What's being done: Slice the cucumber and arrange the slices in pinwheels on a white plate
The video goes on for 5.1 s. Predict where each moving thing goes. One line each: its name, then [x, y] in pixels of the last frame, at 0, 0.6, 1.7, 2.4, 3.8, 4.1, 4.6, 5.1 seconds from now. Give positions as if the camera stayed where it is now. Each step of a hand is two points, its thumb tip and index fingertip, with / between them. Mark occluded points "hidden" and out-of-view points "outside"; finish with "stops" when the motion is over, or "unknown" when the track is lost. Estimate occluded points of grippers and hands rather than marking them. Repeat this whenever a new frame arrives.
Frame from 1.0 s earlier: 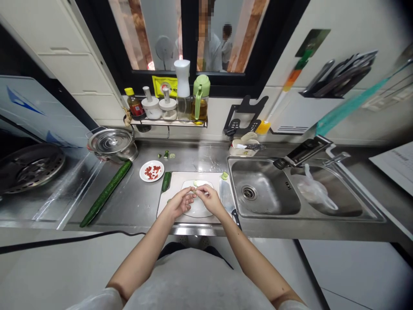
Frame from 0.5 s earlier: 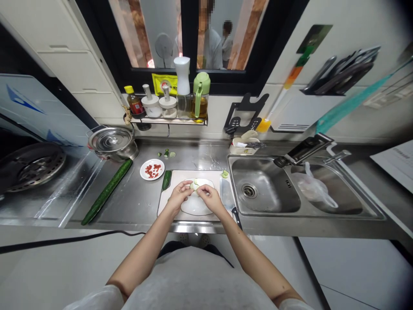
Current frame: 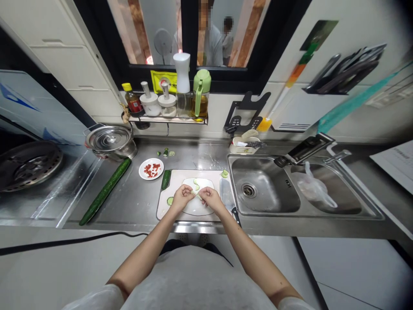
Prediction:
thin cucumber slice: [196, 193] [196, 182] stops
left hand: [195, 194]/[191, 190] [192, 186]/[192, 183] [191, 185]/[192, 183] [194, 183]/[193, 184] [168, 203]/[167, 199] [169, 201]/[168, 198] [169, 202]/[168, 200] [169, 197]/[170, 194]
right hand: [199, 192]/[200, 193] [200, 182]/[198, 181] [199, 181]/[198, 180] [202, 182]/[204, 182] [218, 196]/[216, 197] [218, 199]/[217, 199] [219, 202]/[217, 202] [213, 198]/[211, 199]

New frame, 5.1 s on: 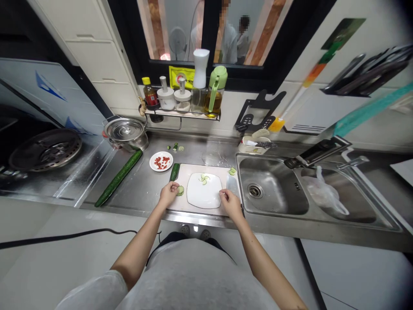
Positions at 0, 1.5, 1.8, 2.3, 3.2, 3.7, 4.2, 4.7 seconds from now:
thin cucumber slice: hidden [177, 189] [177, 188] [175, 184] [198, 188] [206, 190] [210, 191] [215, 189]
left hand: [177, 189]/[178, 187] [171, 190]/[174, 186] [171, 189]/[174, 186] [172, 184]/[173, 178] [194, 182]/[195, 185] [205, 189]/[204, 182] [210, 187]/[209, 182] [214, 189]/[217, 186]
right hand: [221, 193]/[219, 194] [181, 200]/[181, 194] [179, 200]/[180, 194] [181, 196]/[181, 191] [201, 186]/[201, 188] [209, 190]/[208, 192] [213, 191]/[212, 193] [220, 190]/[220, 192]

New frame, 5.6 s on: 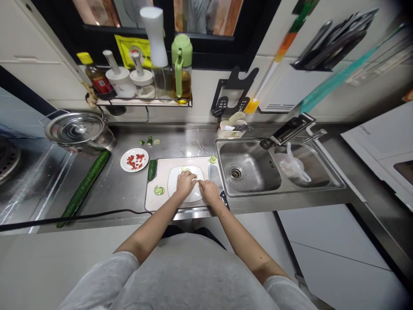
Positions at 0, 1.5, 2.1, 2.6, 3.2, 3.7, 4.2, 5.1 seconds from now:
thin cucumber slice: hidden hidden hidden hidden [155, 184] [167, 189] [173, 189] [175, 187]
left hand: [197, 179]/[197, 178] [196, 179]/[196, 178] [156, 180]/[157, 178] [152, 190]/[150, 192] [155, 185]/[155, 187] [166, 188]/[168, 190] [172, 182]/[173, 194] [175, 183]/[175, 187]
right hand: [200, 184]/[200, 183] [200, 186]/[199, 182] [211, 183]/[209, 180] [205, 182]/[203, 181] [205, 183]/[204, 181] [171, 186]/[170, 186] [175, 186]/[177, 186] [178, 187]/[181, 189]

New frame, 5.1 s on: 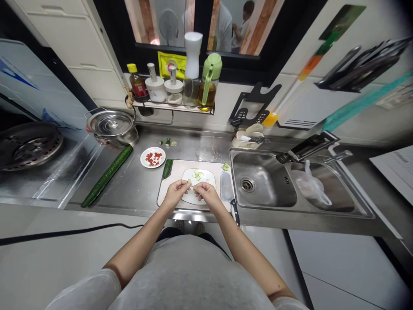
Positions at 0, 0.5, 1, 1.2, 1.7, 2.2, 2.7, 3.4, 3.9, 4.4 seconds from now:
thin cucumber slice: [191, 186] [196, 189] [209, 185] stops
left hand: [191, 183]/[190, 186] [197, 189]/[195, 183] [207, 187]/[205, 185] [207, 186]/[206, 184] [206, 186]/[206, 184] [206, 185]/[206, 185] [204, 184]/[205, 183] [197, 184]/[199, 183] [172, 185]/[172, 185] [169, 191]/[168, 187]
right hand: [194, 186]/[195, 189] [197, 189]/[201, 190] [213, 185]/[212, 185] [212, 185]/[212, 184] [212, 184]/[212, 183] [211, 183]/[213, 181] [217, 180]/[219, 181] [218, 181]/[219, 181] [219, 180]/[219, 182] [219, 186]/[218, 188]

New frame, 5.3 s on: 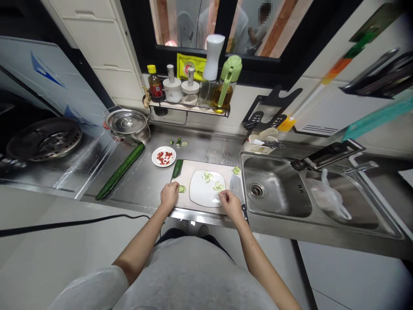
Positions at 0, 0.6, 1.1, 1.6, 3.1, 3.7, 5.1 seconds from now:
thin cucumber slice: [181, 189] [181, 187] [187, 187] [197, 187] [205, 194] [204, 195] [205, 198]
left hand: [177, 188]/[179, 187] [176, 186]/[179, 184] [185, 183]/[185, 181] [196, 185]/[193, 182] [202, 195]/[205, 191] [202, 195]/[203, 190] [200, 194]/[201, 192]
right hand: [221, 194]/[220, 196] [206, 189]/[205, 191] [189, 185]/[188, 186] [198, 187]/[196, 188] [207, 198]/[207, 197] [206, 200]/[207, 200] [226, 207]/[225, 209]

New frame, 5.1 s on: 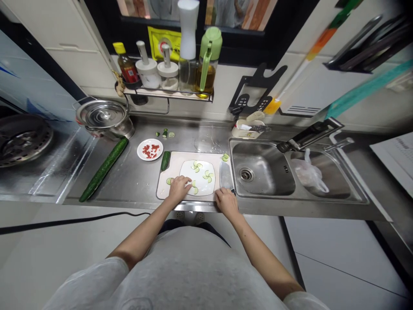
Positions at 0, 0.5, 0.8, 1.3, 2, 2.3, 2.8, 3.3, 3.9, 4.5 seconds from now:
thin cucumber slice: [170, 181] [170, 181] [170, 181] [170, 181] [172, 180] [174, 180] [185, 179] [169, 179] stops
left hand: [191, 184]/[191, 182] [185, 182]/[186, 180] [168, 180]/[168, 178] [169, 182]/[167, 180] [169, 182]/[169, 180] [173, 179]/[172, 175] [185, 179]/[185, 174] [164, 180]/[166, 175] [158, 183]/[160, 177] [170, 174]/[169, 172]
right hand: [217, 194]/[216, 196] [220, 192]/[219, 192] [222, 191]/[220, 191] [217, 189]/[218, 192] [221, 186]/[219, 185] [210, 181]/[209, 178] [188, 178]/[190, 181] [171, 180]/[174, 182] [172, 176]/[173, 177] [170, 176]/[173, 177]

